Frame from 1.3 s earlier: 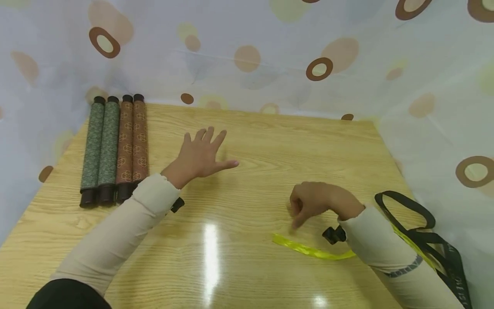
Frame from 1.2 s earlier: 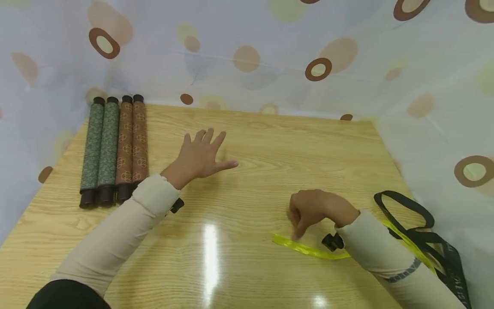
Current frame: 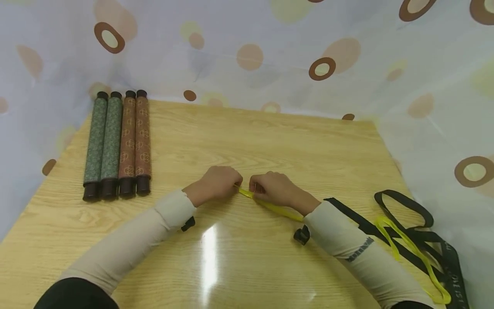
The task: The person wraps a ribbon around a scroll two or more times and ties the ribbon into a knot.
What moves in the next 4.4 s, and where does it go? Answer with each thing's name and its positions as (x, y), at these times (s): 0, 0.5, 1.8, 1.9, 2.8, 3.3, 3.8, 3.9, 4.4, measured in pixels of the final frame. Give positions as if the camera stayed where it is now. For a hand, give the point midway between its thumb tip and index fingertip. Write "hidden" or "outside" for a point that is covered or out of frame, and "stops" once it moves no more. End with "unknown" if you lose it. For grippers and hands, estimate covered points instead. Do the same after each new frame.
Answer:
yellow satin ribbon: (390, 236) (368, 222) (221, 193) (220, 193) (238, 192) stops
red-brown patterned double scroll: (136, 141) (136, 141) (136, 141) (136, 141) (136, 141) (137, 140) (140, 140) (140, 140) (146, 138)
left hand: (241, 189) (189, 199) unknown
right hand: (259, 192) (267, 194) (296, 185) (297, 185) (312, 185) (319, 185) (320, 188) stops

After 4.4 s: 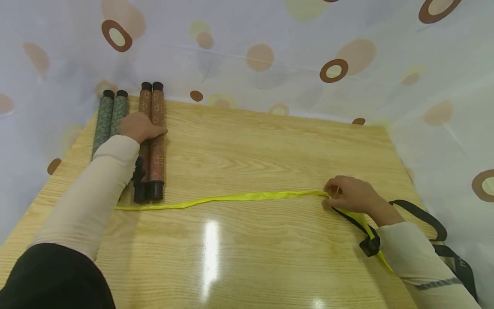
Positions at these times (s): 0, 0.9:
red-brown patterned double scroll: (151, 139) (187, 151)
left hand: (167, 134) (196, 132)

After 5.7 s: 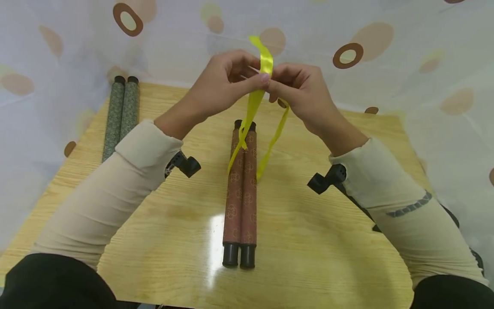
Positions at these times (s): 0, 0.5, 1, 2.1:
yellow satin ribbon: (251, 116) (256, 131) (258, 108) (259, 98)
left hand: (271, 80) (272, 112) (265, 102) (239, 98)
right hand: (267, 88) (271, 81) (272, 86) (284, 90)

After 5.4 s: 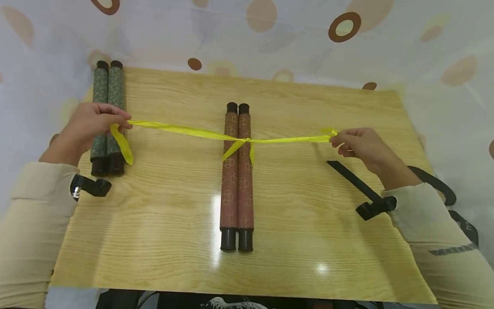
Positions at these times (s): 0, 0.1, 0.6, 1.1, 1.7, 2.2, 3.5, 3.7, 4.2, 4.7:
yellow satin ribbon: hidden (244, 143) (239, 147) (238, 148) (238, 153) (237, 156) (236, 157) (237, 156) (234, 154) (230, 152)

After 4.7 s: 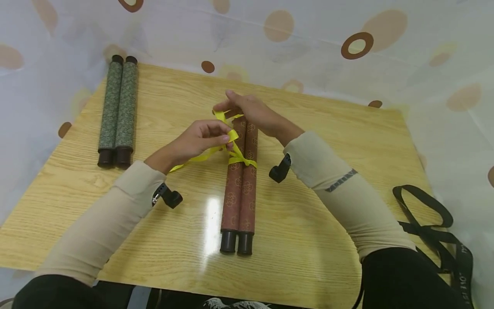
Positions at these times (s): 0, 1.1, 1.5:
left hand: (237, 139) (237, 136) (224, 151)
right hand: (228, 104) (253, 136) (255, 136)

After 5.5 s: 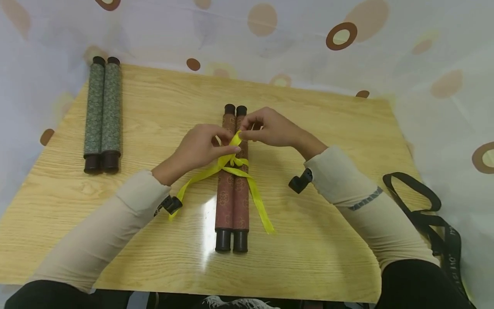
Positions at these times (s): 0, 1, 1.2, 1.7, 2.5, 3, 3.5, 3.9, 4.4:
left hand: (243, 148) (239, 150) (238, 150) (237, 153) (221, 149) (209, 150) (204, 151) (202, 148) (205, 136)
right hand: (247, 138) (241, 156) (241, 162) (238, 177) (253, 150) (268, 154) (283, 173) (287, 178) (286, 169)

